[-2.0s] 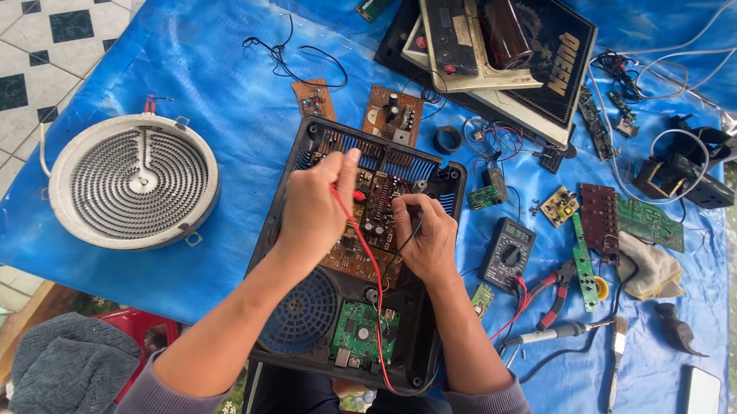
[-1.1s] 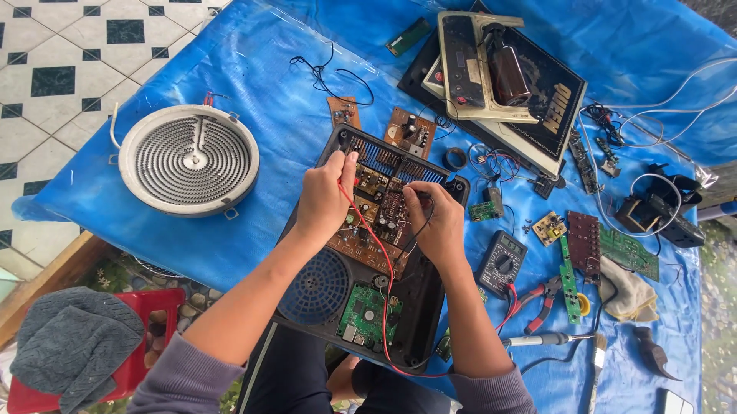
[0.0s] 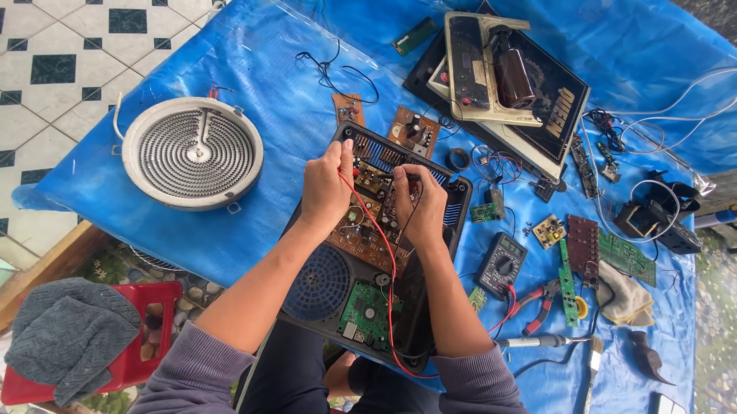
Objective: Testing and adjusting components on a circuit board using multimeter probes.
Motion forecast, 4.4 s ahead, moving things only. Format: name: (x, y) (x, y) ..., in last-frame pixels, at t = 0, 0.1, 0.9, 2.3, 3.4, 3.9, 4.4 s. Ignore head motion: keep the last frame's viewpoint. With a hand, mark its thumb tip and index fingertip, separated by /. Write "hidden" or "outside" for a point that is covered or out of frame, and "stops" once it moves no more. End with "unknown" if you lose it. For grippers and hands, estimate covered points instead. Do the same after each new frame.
black multimeter probe with lead: (411, 178) (409, 178) (403, 179) (393, 170) (382, 170) (380, 167) (377, 159)
right hand: (401, 168)/(395, 175) (398, 167)/(393, 174) (392, 170)/(389, 175) (382, 162)/(377, 170) (368, 163)/(368, 170) (364, 160)/(366, 168) (361, 153)/(364, 160)

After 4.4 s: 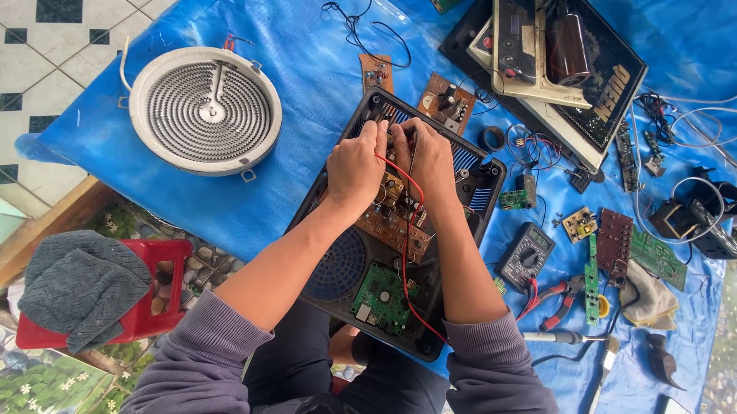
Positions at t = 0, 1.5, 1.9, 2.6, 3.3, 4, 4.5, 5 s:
red multimeter probe with lead: (379, 156) (383, 163) (385, 162) (384, 163) (385, 159) (383, 159) (389, 141) (388, 140)
black multimeter probe with lead: (410, 135) (470, 156) (470, 154) (459, 148) (430, 132) (421, 131) (421, 128) (428, 129)
right hand: (393, 126)/(395, 134) (481, 146)/(466, 154) (481, 142)/(468, 150) (463, 137)/(454, 144) (425, 122)/(421, 132) (410, 125)/(407, 132) (424, 117)/(418, 125) (431, 117)/(426, 126)

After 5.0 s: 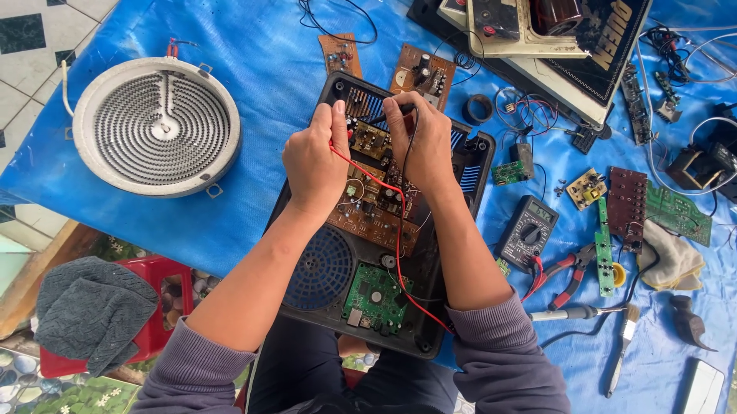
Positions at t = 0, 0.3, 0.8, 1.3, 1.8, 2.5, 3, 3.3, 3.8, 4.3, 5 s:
red multimeter probe with lead: (347, 135) (345, 134) (340, 151) (338, 151) (347, 137) (318, 121) (315, 123) (312, 124) (305, 206) (285, 264) (261, 280)
black multimeter probe with lead: (388, 115) (394, 114) (399, 114) (409, 114) (419, 110) (416, 114) (409, 115) (408, 112) (404, 168) (397, 237) (367, 224)
left hand: (342, 105)/(340, 134) (342, 108)/(338, 135) (350, 111)/(344, 139) (349, 112)/(343, 139) (344, 112)/(339, 142) (291, 90)/(310, 123) (290, 91)/(307, 121) (287, 93)/(305, 125) (271, 186)/(297, 211) (247, 247)/(285, 268) (217, 278)/(255, 282)
right hand: (389, 101)/(386, 111) (394, 99)/(390, 115) (396, 96)/(391, 115) (414, 93)/(405, 114) (416, 96)/(408, 115) (416, 97)/(408, 113) (405, 99)/(402, 113) (404, 98)/(401, 110) (391, 161)/(391, 168) (395, 236)/(387, 228) (364, 234)/(369, 219)

